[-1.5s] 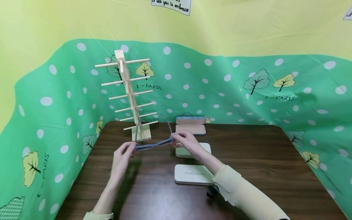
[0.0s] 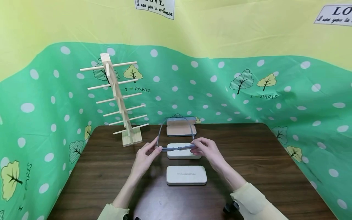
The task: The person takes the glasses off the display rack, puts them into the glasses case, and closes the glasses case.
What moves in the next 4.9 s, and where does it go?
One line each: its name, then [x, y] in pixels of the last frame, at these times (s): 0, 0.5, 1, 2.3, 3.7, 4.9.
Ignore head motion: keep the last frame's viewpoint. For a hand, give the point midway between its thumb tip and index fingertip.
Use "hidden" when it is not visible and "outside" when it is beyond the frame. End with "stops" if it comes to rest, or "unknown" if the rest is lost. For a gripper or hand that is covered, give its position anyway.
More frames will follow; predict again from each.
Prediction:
blue-framed glasses: [178, 148] [180, 149] [180, 150] [180, 149] [182, 146] [181, 130]
left hand: [164, 143] [167, 145] [169, 147] [171, 148] [173, 143] [173, 128]
right hand: [198, 143] [199, 145] [200, 145] [200, 143] [198, 143] [197, 128]

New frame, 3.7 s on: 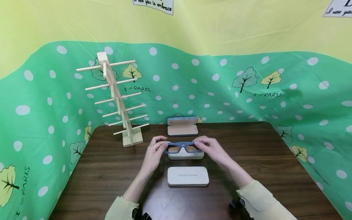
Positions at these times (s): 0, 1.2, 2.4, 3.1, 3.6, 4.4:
blue-framed glasses: [183, 147] [182, 130] stops
left hand: [174, 144] [174, 128] [175, 127] [175, 126] [172, 123] [174, 119]
right hand: [199, 144] [199, 127] [199, 127] [201, 126] [201, 124] [200, 118]

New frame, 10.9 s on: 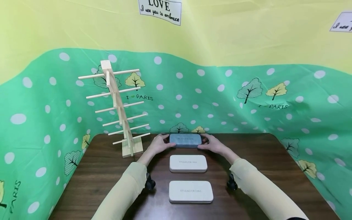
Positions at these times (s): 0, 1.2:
left hand: [177, 139] [174, 146]
right hand: [205, 141] [214, 146]

